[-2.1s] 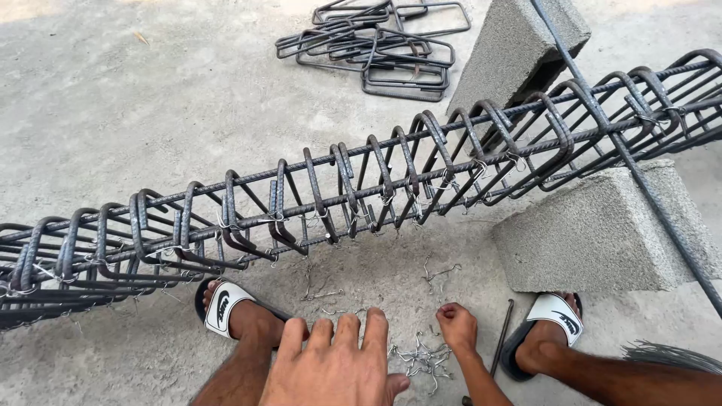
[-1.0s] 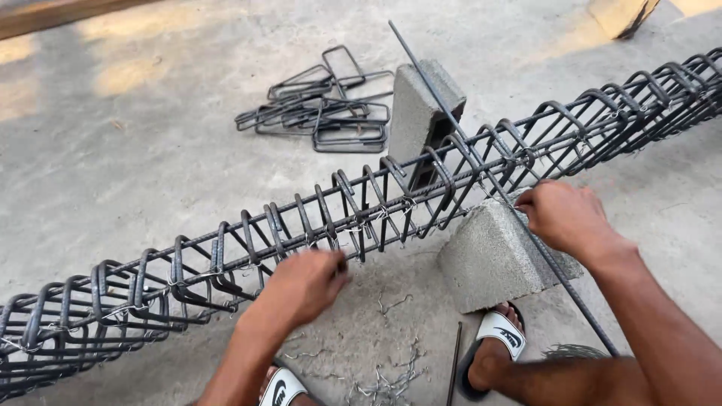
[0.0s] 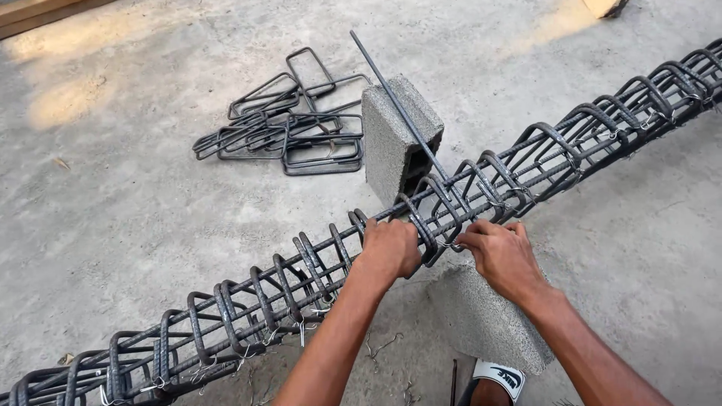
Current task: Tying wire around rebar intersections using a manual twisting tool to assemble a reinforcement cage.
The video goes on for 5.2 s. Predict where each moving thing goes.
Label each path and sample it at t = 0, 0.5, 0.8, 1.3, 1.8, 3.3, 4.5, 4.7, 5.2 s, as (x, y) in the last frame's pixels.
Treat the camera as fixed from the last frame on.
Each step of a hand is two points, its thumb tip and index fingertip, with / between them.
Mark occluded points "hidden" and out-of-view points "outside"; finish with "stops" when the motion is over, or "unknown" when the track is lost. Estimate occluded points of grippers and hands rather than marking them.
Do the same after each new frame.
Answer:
short silver tie wire: (453, 246) (452, 247) (447, 242) (449, 245) (442, 243) (435, 244) (433, 237) stops
left hand: (410, 254)/(401, 248) (404, 246)/(402, 234) (417, 249)/(411, 237) (443, 253)/(413, 230) (439, 250)/(410, 212) (438, 243)/(426, 252) (442, 242)/(421, 248) (443, 244)/(426, 250) (438, 244)/(429, 250)
right hand: (465, 245)/(458, 247) (463, 247)/(463, 249) (466, 247)/(463, 244) (457, 255)/(458, 250) (446, 252)/(448, 250) (440, 250)/(443, 255) (444, 241)/(438, 238) (439, 239)/(432, 235) (439, 239)/(433, 238)

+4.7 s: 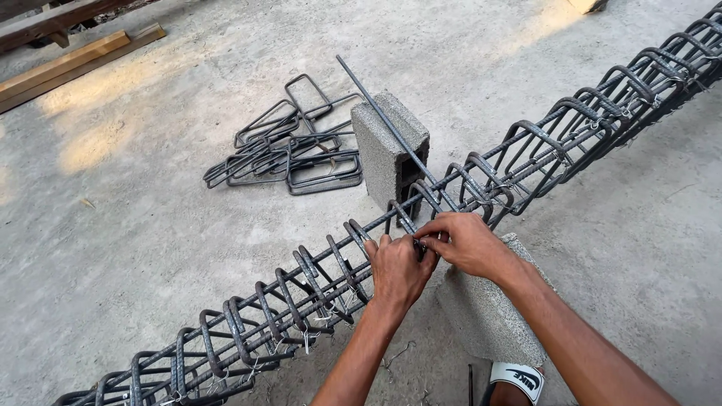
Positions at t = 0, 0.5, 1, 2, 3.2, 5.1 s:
left hand: (431, 249)/(416, 257) (427, 250)/(420, 256) (427, 251)/(421, 256) (421, 257)/(417, 254) (412, 254)/(416, 253) (412, 250)/(417, 250)

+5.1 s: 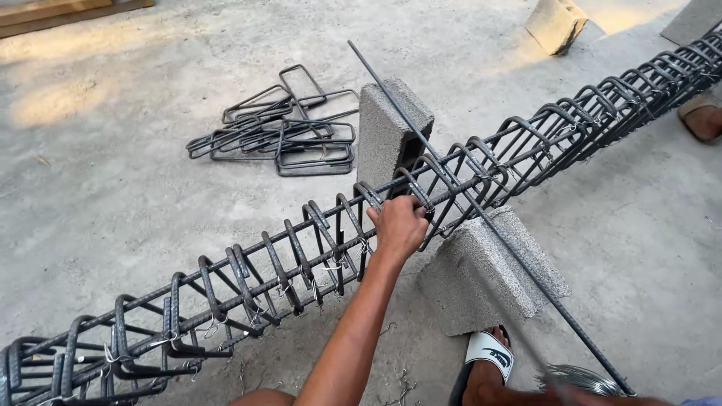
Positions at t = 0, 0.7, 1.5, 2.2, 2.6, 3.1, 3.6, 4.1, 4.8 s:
T-handled metal wire twisting hook: hidden (500, 249) (497, 244) (499, 233) (508, 260) (472, 283) (461, 289) (450, 293) (459, 288)

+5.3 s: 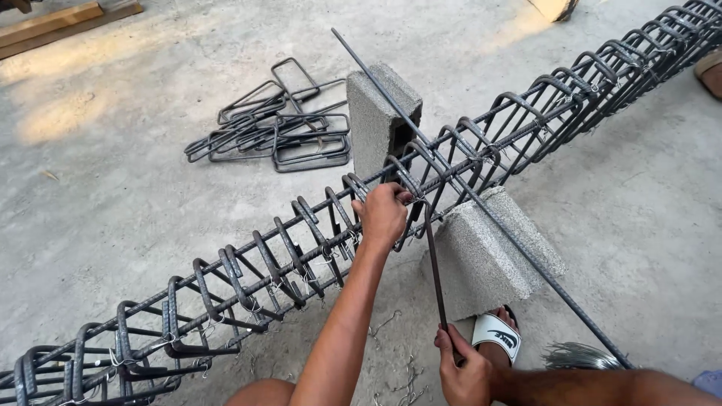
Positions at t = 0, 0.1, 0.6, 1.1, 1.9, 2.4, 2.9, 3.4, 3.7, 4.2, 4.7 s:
T-handled metal wire twisting hook: (437, 276) (436, 274) (457, 288) (438, 366) (433, 342) stops
short silver tie wire: hidden hidden hidden hidden (409, 368) (409, 357) (383, 326) (356, 321) (399, 313) (420, 304) (410, 295)
left hand: (399, 197)/(409, 196) (399, 197)/(407, 197) (413, 194)/(408, 205) (388, 328)/(361, 330) (299, 346)/(276, 347) (320, 346)/(294, 343) (328, 348)/(301, 354) (373, 358)/(343, 380) (423, 354)/(420, 389) (444, 328)/(445, 362) (437, 313)/(443, 344)
right hand: (443, 338)/(449, 331) (442, 335)/(446, 327) (457, 348)/(466, 343) (439, 384)/(445, 388) (409, 371)/(413, 395) (416, 358)/(420, 359) (388, 338)/(389, 335) (377, 324)/(380, 320) (401, 300)/(399, 295) (396, 283)/(399, 288) (397, 277)/(392, 279)

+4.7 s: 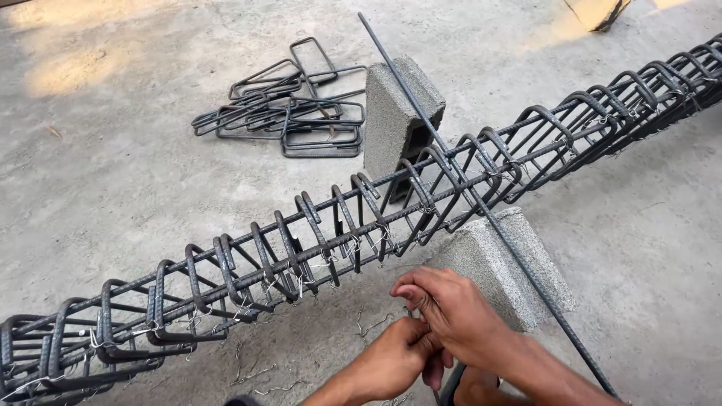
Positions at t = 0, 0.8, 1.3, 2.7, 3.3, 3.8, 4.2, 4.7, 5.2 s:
short silver tie wire: (416, 312) (451, 246) (453, 285) (466, 211) (465, 209) (460, 204) (456, 194) stops
left hand: (441, 333)/(443, 366) (436, 276)/(429, 282) (439, 281)/(433, 292) (431, 184)/(431, 187) (439, 189)/(433, 184) (437, 194)/(428, 189) (440, 191)/(437, 182) (434, 188)/(429, 182) (447, 202)/(430, 186)
right hand: (405, 293)/(399, 293) (469, 248)/(458, 247) (474, 296)/(461, 303) (471, 205)/(467, 209) (470, 204)/(466, 207) (468, 207)/(464, 213) (461, 201)/(463, 211) (468, 202)/(462, 206) (467, 211)/(468, 213)

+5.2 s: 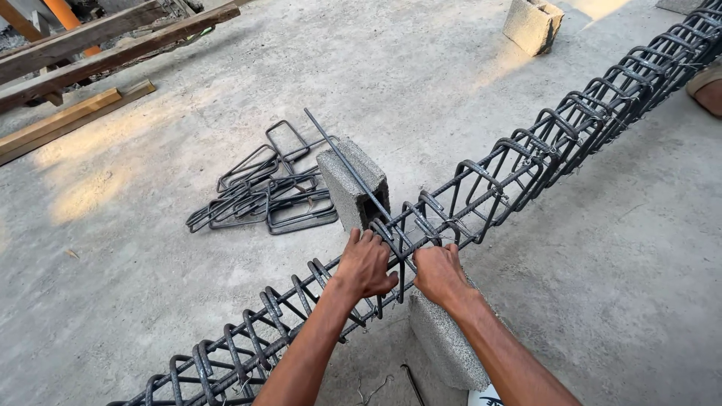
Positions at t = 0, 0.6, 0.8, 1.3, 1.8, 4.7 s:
T-handled metal wire twisting hook: (417, 392) (417, 392) (417, 392) (417, 392) (417, 392) (526, 277)
left hand: (393, 273)/(377, 259) (413, 275)/(391, 256) (413, 270)/(391, 256) (409, 272)/(395, 263) (418, 280)/(395, 264) (422, 278)/(395, 275)
right hand: (421, 274)/(423, 275) (423, 273)/(421, 276) (423, 270)/(423, 273) (427, 272)/(426, 271) (425, 268)/(426, 278) (574, 353)/(549, 297)

